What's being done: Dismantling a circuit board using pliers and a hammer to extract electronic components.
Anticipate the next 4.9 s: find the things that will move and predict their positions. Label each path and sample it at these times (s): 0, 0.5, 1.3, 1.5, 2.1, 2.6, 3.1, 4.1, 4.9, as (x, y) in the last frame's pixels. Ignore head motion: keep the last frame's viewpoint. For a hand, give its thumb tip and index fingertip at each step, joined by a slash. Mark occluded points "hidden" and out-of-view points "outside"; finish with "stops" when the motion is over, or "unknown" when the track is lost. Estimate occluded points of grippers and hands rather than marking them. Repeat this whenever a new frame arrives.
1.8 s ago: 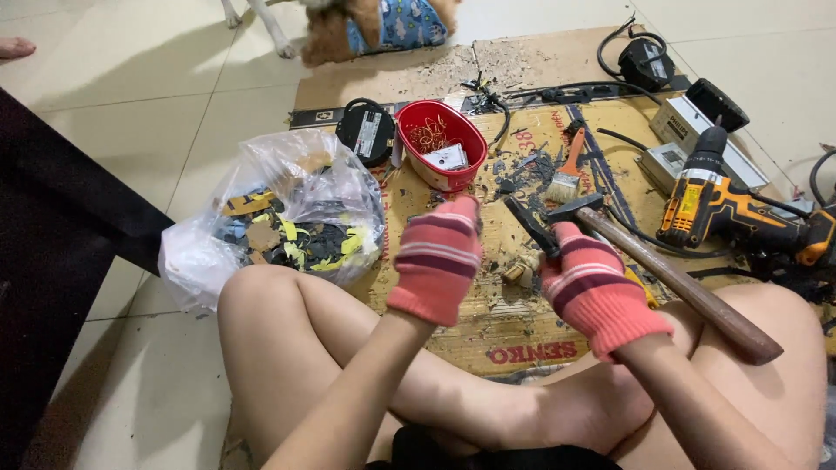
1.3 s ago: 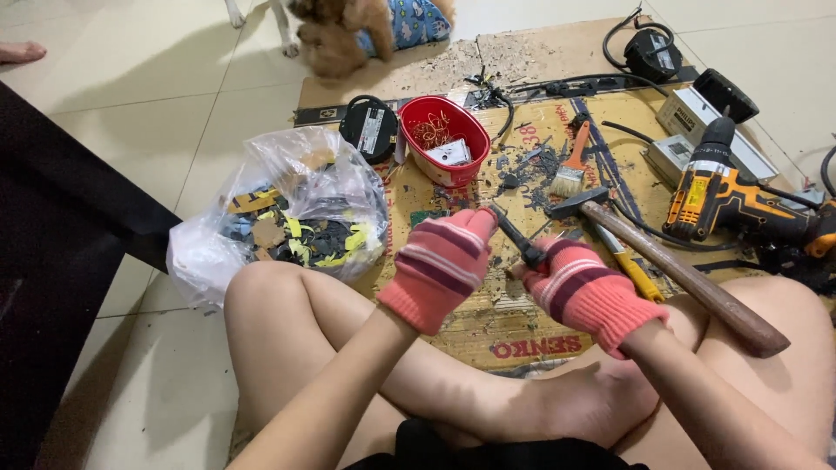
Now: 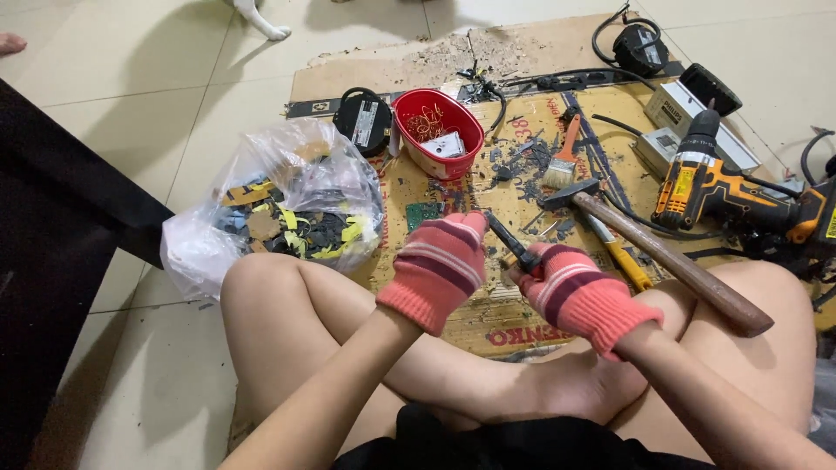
red and black pliers: (526, 258) (543, 298) (563, 269) (548, 264) (539, 314) (529, 326) (523, 312) (546, 243) (551, 271)
small copper wire coil: (482, 213) (509, 233) (508, 225) (501, 216) (487, 240) (476, 254) (479, 238) (434, 209) (509, 197)
left hand: (479, 229)/(484, 223) (485, 226)/(499, 234) (513, 225)/(506, 220) (500, 218)/(501, 220) (473, 249)/(481, 239) (467, 261)/(473, 254) (472, 247)/(477, 247) (440, 215)/(446, 214) (509, 230)/(515, 208)
right hand: (518, 281)/(521, 279) (533, 304)/(528, 309) (535, 282)/(540, 267) (531, 282)/(532, 285) (512, 297)/(519, 315) (499, 302)/(512, 326) (488, 305)/(505, 319) (530, 260)/(527, 263) (528, 275)/(542, 278)

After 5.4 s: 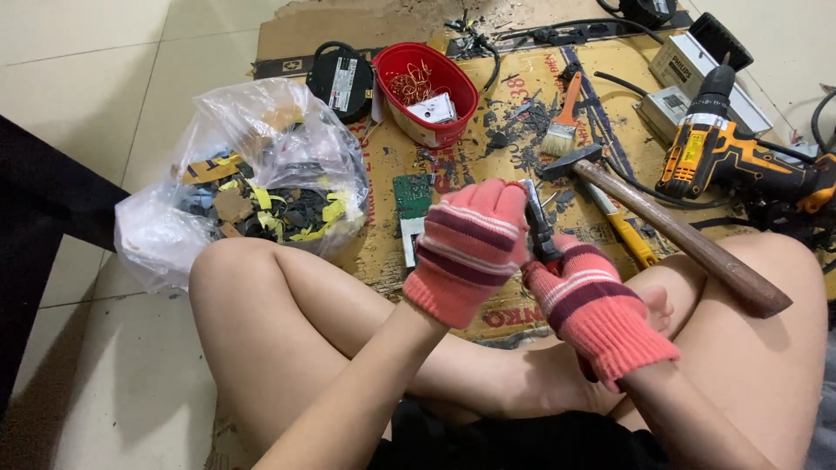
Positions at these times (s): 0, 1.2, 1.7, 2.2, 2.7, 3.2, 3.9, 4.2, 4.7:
red and black pliers: (545, 245) (542, 244) (533, 243) (547, 227) (561, 206) (549, 205) (538, 236) (525, 267) (525, 267)
small copper wire coil: (522, 187) (510, 187) (508, 175) (492, 182) (517, 236) (438, 189) (437, 156) (463, 173) (495, 201)
left hand: (523, 225)/(529, 209) (506, 216)/(507, 216) (505, 189)/(503, 188) (487, 187)/(506, 193) (516, 241)/(505, 243) (471, 202)/(466, 192) (456, 167)/(455, 157) (475, 181)/(474, 171) (488, 197)/(489, 191)
right hand: (523, 267)/(529, 256) (531, 261)/(539, 265) (512, 260)/(523, 264) (533, 239)/(543, 227) (551, 173)/(555, 175) (556, 217)/(555, 197) (562, 249)/(553, 233) (500, 197)/(507, 178) (498, 211)/(507, 211)

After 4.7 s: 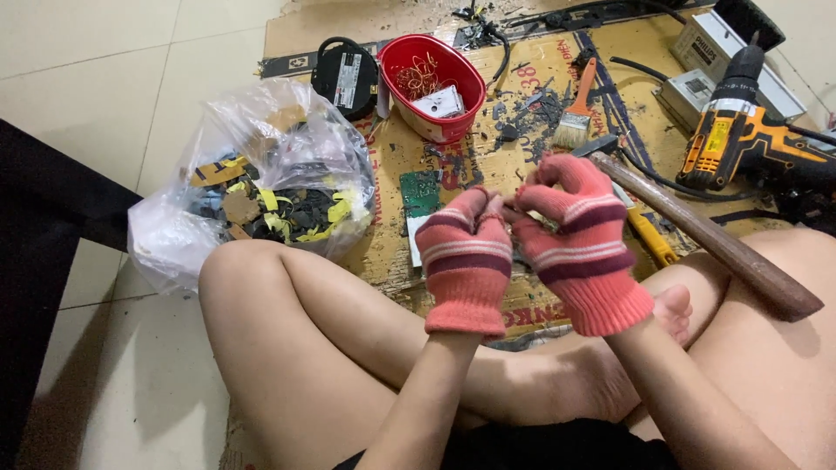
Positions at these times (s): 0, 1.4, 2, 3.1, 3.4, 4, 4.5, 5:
small copper wire coil: (506, 204) (549, 186) (654, 56) hidden hidden hidden hidden hidden
green circuit board: (421, 211) (421, 211) (421, 211) (338, 263) (378, 259) (479, 230) (481, 224) (480, 220)
left hand: (498, 200)/(500, 194) (504, 214)/(497, 187) (484, 174)/(442, 96) (404, 240)/(393, 226) (400, 255)/(399, 260) (426, 240)/(405, 243) (443, 216)/(403, 239) (439, 229)/(401, 244)
right hand: (509, 213)/(518, 214) (548, 183)/(539, 197) (647, 74)/(653, 83) (475, 50)/(457, 83) (569, 183)/(567, 177) (614, 279)/(598, 268) (558, 312)/(552, 300) (553, 308)/(550, 296)

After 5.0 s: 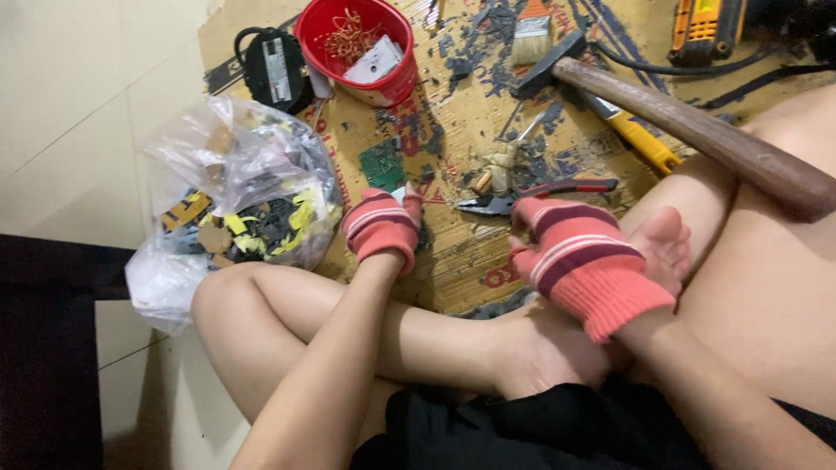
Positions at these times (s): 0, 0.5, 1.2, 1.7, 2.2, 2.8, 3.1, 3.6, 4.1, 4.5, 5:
green circuit board: (391, 185) (388, 183) (389, 187) (393, 185) (383, 184) (379, 193) (378, 193) (376, 195) (370, 190) (369, 188) (376, 186)
wooden-handled hammer: (679, 123) (679, 128) (688, 77) (742, 59) (717, 57) (630, 67) stops
short black cable piece: (434, 8) (434, 8) (434, 8) (434, 8) (434, 8) (434, 8) (434, 8) (434, 8) outside outside outside
right hand: (518, 245)/(519, 231) (630, 148)/(667, 106) (670, 94)/(692, 61) (733, 75)/(791, 47) (629, 55)/outside (497, 117)/(501, 73) (459, 110)/(454, 79) (425, 103)/(419, 57) (421, 65)/(418, 25) (454, 49)/(446, 39) outside

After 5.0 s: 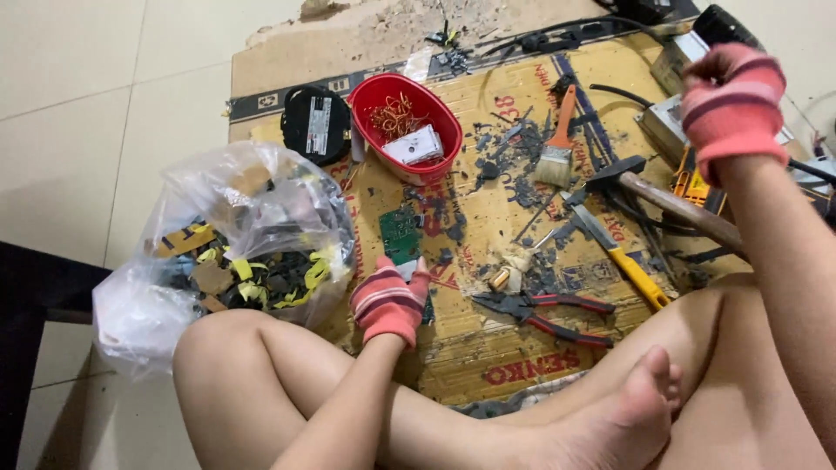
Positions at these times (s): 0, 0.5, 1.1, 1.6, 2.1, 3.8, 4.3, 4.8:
orange-handled paintbrush: (559, 141) (566, 132) (566, 148) (628, 102) (523, 190) (498, 174) (610, 134) (531, 177)
short black cable piece: (699, 72) (639, 123) stops
right hand: (686, 90)/(677, 74) (564, 148)/(577, 137) (565, 146)/(579, 151) (621, 88)/(632, 98) (517, 174)/(538, 185) (512, 159)/(500, 172) (629, 127)/(639, 125) (525, 185)/(526, 174)

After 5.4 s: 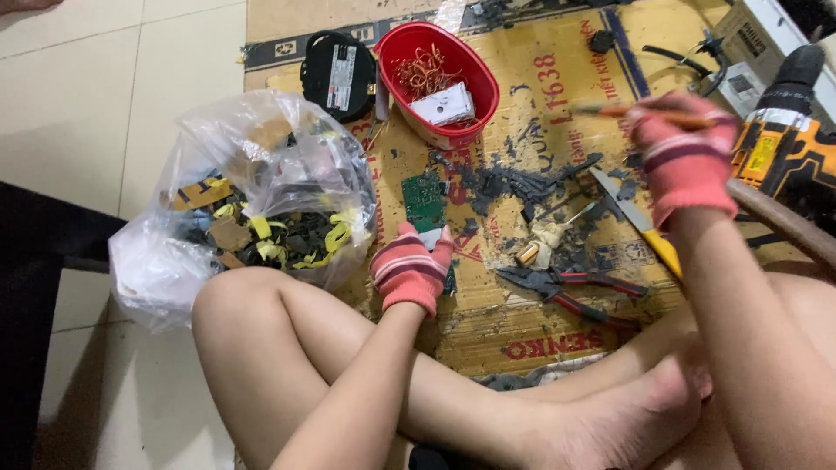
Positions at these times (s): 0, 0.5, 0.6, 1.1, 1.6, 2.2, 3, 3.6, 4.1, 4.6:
green circuit board: (426, 223) (425, 225) (424, 225) (428, 219) (428, 223) (422, 218) (401, 209) (385, 202) (380, 203) (377, 202)
orange-handled paintbrush: (627, 114) (566, 42) (528, 29) (554, 116) (547, 112) (545, 131) (455, 125) (423, 122) (478, 190) (442, 173)
left hand: (445, 232)/(412, 244) (444, 235)/(409, 241) (444, 235)/(409, 241) (447, 232)/(413, 241) (446, 232)/(413, 241) (445, 233)/(407, 236) (414, 213)/(393, 226) (402, 209)/(387, 228) (394, 200)/(386, 228) (390, 199)/(381, 220)
right hand: (640, 114)/(641, 104) (584, 37)/(602, 34) (546, 28)/(556, 17) (573, 89)/(566, 96) (556, 86)/(551, 97) (555, 118)/(552, 112) (454, 124)/(451, 116) (426, 113)/(430, 111) (472, 168)/(473, 160) (439, 162)/(438, 157)

